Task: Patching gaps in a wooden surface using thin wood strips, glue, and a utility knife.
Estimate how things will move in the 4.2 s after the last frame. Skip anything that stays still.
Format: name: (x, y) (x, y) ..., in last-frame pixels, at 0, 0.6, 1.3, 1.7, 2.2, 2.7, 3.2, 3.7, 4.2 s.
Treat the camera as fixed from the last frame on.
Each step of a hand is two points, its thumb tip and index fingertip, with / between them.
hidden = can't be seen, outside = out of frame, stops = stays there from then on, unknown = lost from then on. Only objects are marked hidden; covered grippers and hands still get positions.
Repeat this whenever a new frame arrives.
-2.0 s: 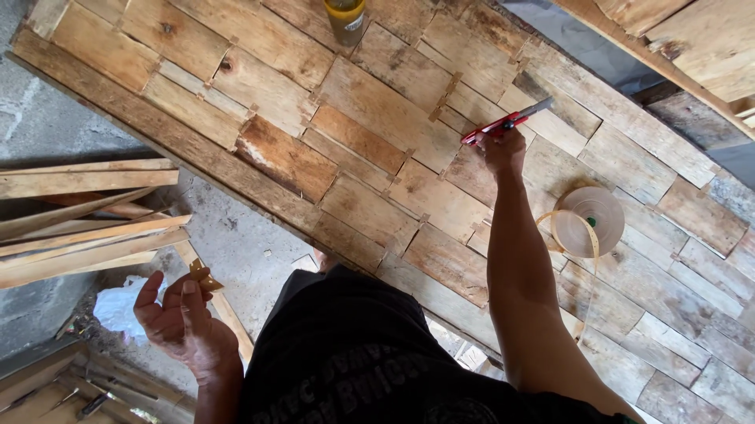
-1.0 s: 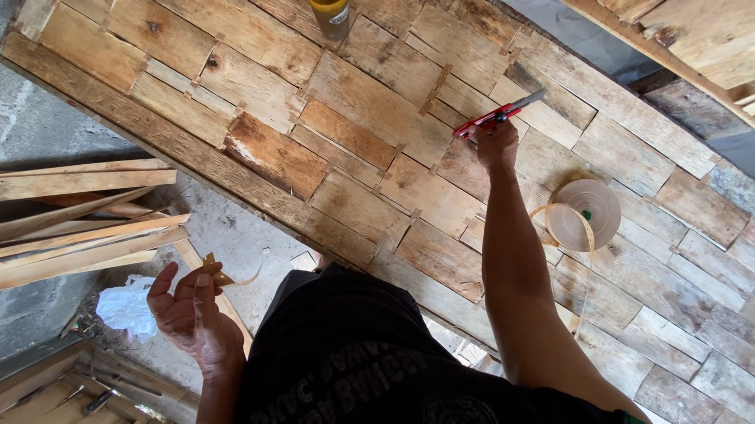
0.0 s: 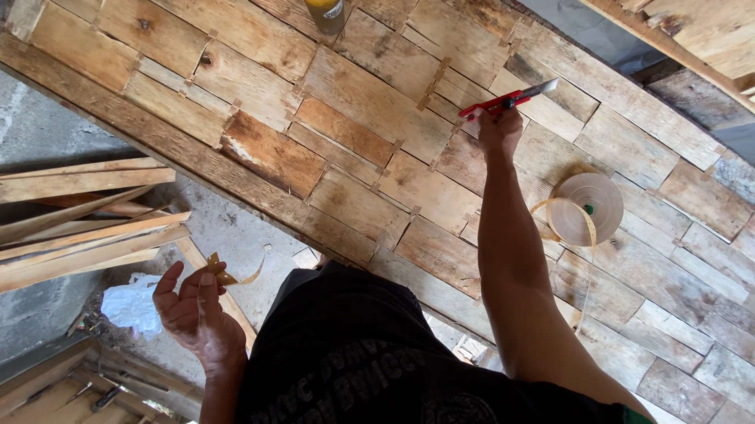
red utility knife: (507, 101) (494, 104) (495, 107) (494, 103) (503, 102) (505, 100) (502, 101) (460, 74) (465, 67)
right hand: (476, 109)/(487, 109) (465, 114)/(476, 115) (469, 120)/(477, 119) (468, 118)/(480, 117) (475, 112)/(484, 111) (476, 114)/(490, 115) (475, 110)/(485, 109) (432, 87)/(444, 86) (436, 78)/(449, 81)

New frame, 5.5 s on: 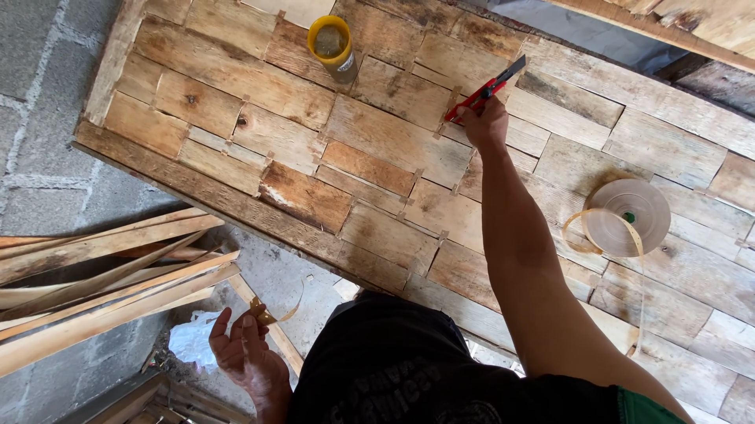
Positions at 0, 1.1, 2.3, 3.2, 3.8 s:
red utility knife: (485, 91) (490, 87) (483, 104) (476, 104) (477, 107)
right hand: (460, 110)/(475, 106) (460, 98)/(478, 100) (455, 116)/(467, 115) (448, 119)/(463, 118) (452, 124)/(464, 121)

